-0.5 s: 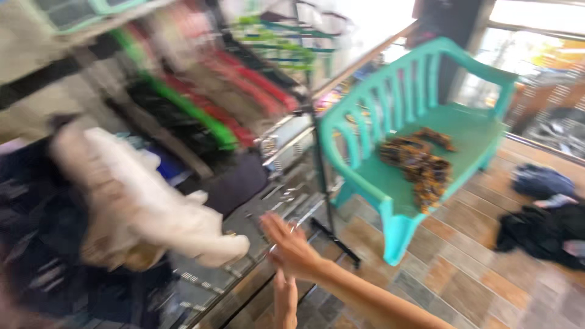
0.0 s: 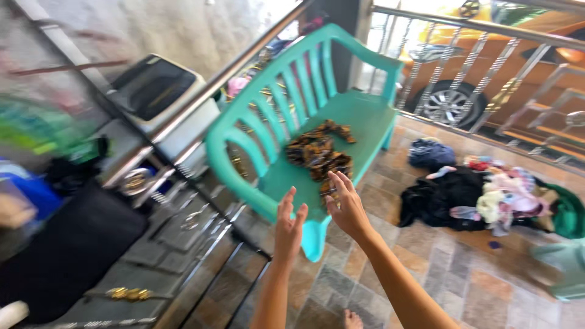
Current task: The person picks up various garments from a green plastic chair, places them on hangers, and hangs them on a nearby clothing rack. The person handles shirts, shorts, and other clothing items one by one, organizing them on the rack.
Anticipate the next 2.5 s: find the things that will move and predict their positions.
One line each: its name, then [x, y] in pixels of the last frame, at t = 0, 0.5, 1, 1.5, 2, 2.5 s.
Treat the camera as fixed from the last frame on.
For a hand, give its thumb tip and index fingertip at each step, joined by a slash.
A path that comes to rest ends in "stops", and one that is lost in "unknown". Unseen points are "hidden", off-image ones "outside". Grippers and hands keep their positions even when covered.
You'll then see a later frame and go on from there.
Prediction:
yellow and black plaid garment: [320, 157] [320, 157] [317, 175] [318, 136] [324, 113] [348, 83]
left hand: [304, 205]/[293, 187] [304, 172]/[300, 166] [306, 182]/[291, 193] [303, 152]/[308, 150] [294, 118]/[295, 117] [328, 81]/[325, 72]
right hand: [329, 198]/[331, 172] [351, 163]/[346, 152] [328, 140]/[324, 135] [343, 147]/[342, 150] [332, 109]/[328, 98] [366, 58]/[363, 39]

